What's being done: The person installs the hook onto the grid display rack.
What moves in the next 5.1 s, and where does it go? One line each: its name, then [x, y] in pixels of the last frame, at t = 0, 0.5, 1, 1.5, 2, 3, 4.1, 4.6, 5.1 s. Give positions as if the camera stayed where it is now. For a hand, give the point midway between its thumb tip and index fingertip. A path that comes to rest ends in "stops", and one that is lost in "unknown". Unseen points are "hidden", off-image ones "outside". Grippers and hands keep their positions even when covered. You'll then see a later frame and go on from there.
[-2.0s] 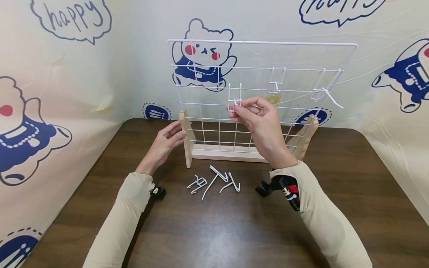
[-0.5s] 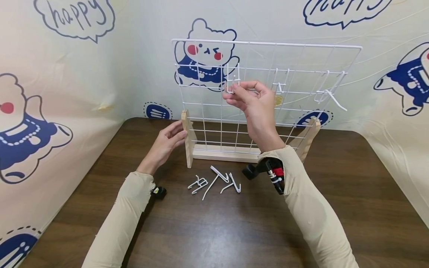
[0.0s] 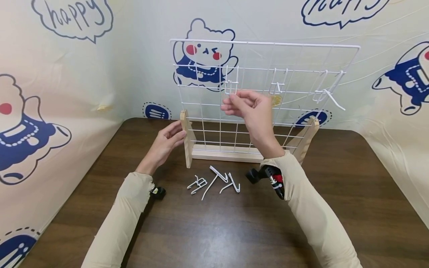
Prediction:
short white wire hook: [232, 183] [232, 183] [232, 183] [232, 183] [232, 183] [232, 183] [233, 189] [237, 192] [241, 191]
right hand: [223, 95] [222, 115] [229, 131] [230, 142] [230, 156] [226, 173] [232, 186] [235, 190] [237, 189]

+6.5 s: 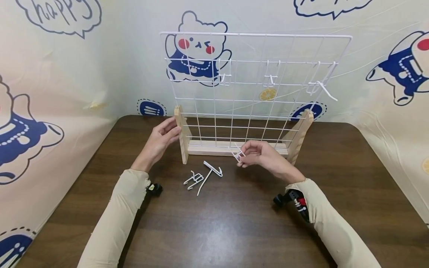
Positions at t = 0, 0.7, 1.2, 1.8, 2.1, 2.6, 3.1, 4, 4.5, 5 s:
short white wire hook: [239, 154] [242, 144] [250, 141] [260, 131] [268, 122] [279, 110] [281, 109] [279, 112] stops
right hand: [234, 157] [239, 146] [247, 144] [257, 134] [264, 125] [275, 114] [277, 114] [260, 127] [245, 137] [236, 144]

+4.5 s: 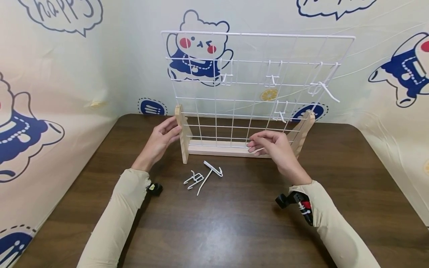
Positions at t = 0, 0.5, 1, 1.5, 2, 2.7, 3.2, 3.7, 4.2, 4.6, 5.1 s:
long white wire hook: [211, 171] [211, 171] [211, 171] [211, 171] [223, 177] [221, 182] [224, 176] [227, 164] [227, 164] [230, 169] [231, 167]
right hand: [246, 137] [237, 144] [220, 163] [215, 176] [224, 174] [214, 183] [217, 171] [226, 166] [222, 164] [222, 165] [222, 161]

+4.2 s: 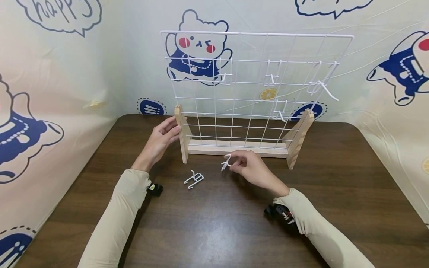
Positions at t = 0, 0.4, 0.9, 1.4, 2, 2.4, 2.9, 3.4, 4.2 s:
long white wire hook: [227, 163] [230, 168] [231, 166] [232, 160] [231, 152] [233, 144] [234, 134] [228, 121] [224, 108]
right hand: [222, 163] [222, 164] [222, 160] [221, 154] [224, 151] [225, 145] [227, 135] [220, 123] [217, 112]

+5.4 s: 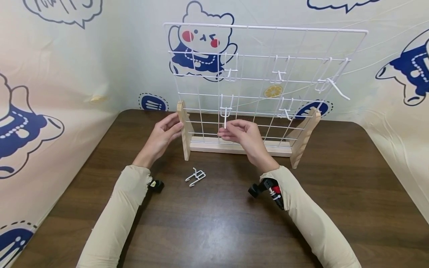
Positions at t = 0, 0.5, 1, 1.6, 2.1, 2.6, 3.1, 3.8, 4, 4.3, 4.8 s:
short white wire hook: [196, 176] [196, 176] [196, 176] [196, 176] [195, 178] [193, 181] [193, 188] [197, 195] [197, 193] [197, 185] [198, 182]
right hand: [218, 125] [217, 137] [208, 150] [197, 166] [192, 178] [187, 185] [188, 190] [195, 194] [194, 191] [195, 186] [194, 183]

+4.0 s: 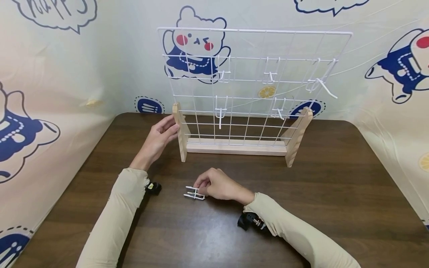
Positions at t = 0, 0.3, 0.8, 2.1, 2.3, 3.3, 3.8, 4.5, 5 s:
short white wire hook: [194, 194] [194, 186] [195, 183] [200, 169] [201, 166] [224, 147] [232, 135] [237, 131] [237, 134]
right hand: [191, 191] [191, 186] [191, 183] [195, 169] [197, 165] [218, 145] [227, 135] [232, 131] [232, 133]

